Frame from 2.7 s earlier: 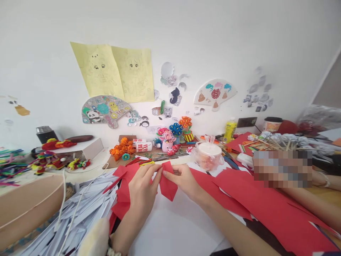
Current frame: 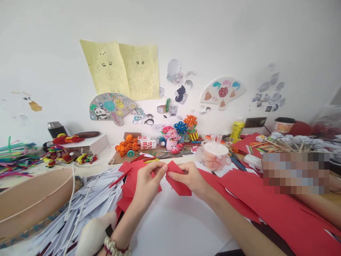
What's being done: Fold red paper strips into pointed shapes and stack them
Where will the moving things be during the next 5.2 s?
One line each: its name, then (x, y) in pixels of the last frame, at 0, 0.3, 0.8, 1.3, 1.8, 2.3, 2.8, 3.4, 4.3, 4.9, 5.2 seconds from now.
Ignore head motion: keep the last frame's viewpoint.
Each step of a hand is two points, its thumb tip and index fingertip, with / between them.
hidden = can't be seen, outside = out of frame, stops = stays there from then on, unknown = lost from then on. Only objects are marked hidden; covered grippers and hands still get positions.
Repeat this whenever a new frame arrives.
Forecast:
folded red paper strip: (178, 179) (178, 179) (177, 179) (179, 177) (175, 171) (174, 157) (173, 156) (171, 159) (172, 155) (173, 157) (175, 155)
left hand: (167, 166)/(167, 171) (167, 166)/(166, 172) (168, 168)/(167, 173) (171, 173)/(164, 182) (168, 167)/(164, 170) (172, 166)/(166, 172) (172, 166)/(166, 176) (170, 172)/(173, 174) (170, 165)/(169, 169) stops
right hand: (169, 173)/(170, 180) (168, 174)/(171, 181) (168, 175)/(169, 177) (171, 172)/(170, 174) (170, 170)/(170, 170) (171, 165)/(169, 168) (174, 164)/(174, 173) (174, 164)/(177, 173) (172, 169)/(169, 169) (170, 170)/(167, 171) (172, 167)/(169, 168)

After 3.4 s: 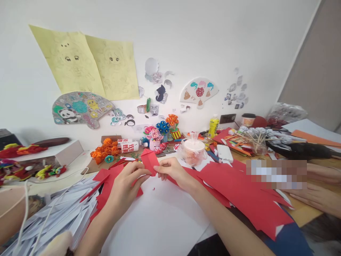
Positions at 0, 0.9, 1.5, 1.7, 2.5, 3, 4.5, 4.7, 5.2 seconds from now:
left hand: (148, 176)/(153, 177) (148, 169)/(148, 172) (148, 168)/(147, 173) (149, 169)/(150, 174) (149, 170)/(148, 175) (148, 171)/(146, 177) (148, 171)/(143, 181) stops
right hand: (153, 167)/(157, 175) (150, 172)/(148, 172) (148, 173)/(146, 174) (150, 170)/(148, 171) (151, 170)/(149, 173) (150, 173)/(149, 175) (151, 170)/(153, 178) (152, 170)/(152, 177) (151, 171)/(151, 176)

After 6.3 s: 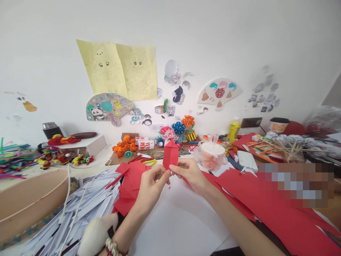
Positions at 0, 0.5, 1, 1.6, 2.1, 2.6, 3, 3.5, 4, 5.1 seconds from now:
folded red paper strip: (171, 155) (166, 153) (168, 154) (168, 156) (169, 174) (170, 187) (173, 198) (176, 200) stops
left hand: (172, 170)/(170, 179) (169, 169)/(166, 178) (170, 170)/(167, 179) (173, 171)/(169, 181) (166, 176)/(162, 181) (165, 183)/(162, 187) (166, 202)/(163, 199) (167, 198)/(167, 198) (167, 199)/(167, 199) (166, 199)/(171, 201)
right hand: (171, 166)/(171, 171) (171, 164)/(170, 173) (171, 165)/(169, 173) (171, 162)/(175, 173) (172, 166)/(172, 162) (173, 182)/(177, 181) (178, 197)/(181, 195) (182, 196)/(183, 194) (181, 196)/(181, 195) (185, 194)/(181, 196)

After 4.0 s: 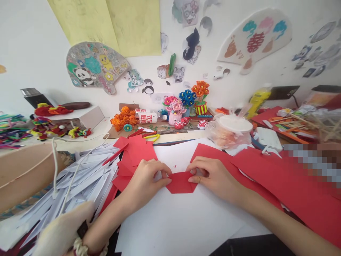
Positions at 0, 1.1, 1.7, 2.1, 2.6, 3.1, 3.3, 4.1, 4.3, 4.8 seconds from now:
left hand: (171, 179)/(171, 179) (171, 181)/(176, 181) (174, 185)/(177, 183) (174, 185)/(175, 186) (172, 184)/(173, 185) (168, 182)/(173, 181) (166, 183)/(172, 182) (156, 185)/(171, 183) (159, 184)/(170, 186) (178, 177)/(174, 177)
right hand: (188, 177)/(187, 175) (194, 177)/(188, 177) (192, 179)/(184, 176) (192, 181)/(188, 181) (191, 179)/(188, 180) (192, 179)/(189, 180) (192, 181)/(189, 179) (197, 181)/(187, 181) (198, 181)/(190, 185) (184, 179)/(183, 175)

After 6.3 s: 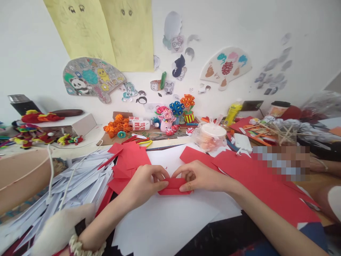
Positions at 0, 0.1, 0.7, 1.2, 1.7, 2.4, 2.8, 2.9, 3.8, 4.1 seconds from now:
folded red paper strip: (174, 186) (174, 188) (174, 186) (176, 187) (174, 187) (174, 187) (174, 187) (174, 188) (169, 189) (170, 192)
left hand: (168, 182)/(170, 183) (167, 185)/(168, 185) (165, 181)/(170, 185) (169, 185)/(173, 185) (169, 185)/(172, 183) (167, 186)/(170, 188) (167, 189)/(171, 190) (167, 190)/(171, 189) (159, 180)/(152, 190) (163, 187)/(164, 189)
right hand: (180, 192)/(172, 182) (180, 187)/(177, 183) (183, 181)/(180, 183) (186, 184)/(175, 181) (180, 188)/(175, 183) (182, 185)/(176, 185) (182, 183)/(177, 186) (182, 183)/(178, 186) (181, 188)/(179, 189) (182, 189)/(178, 189)

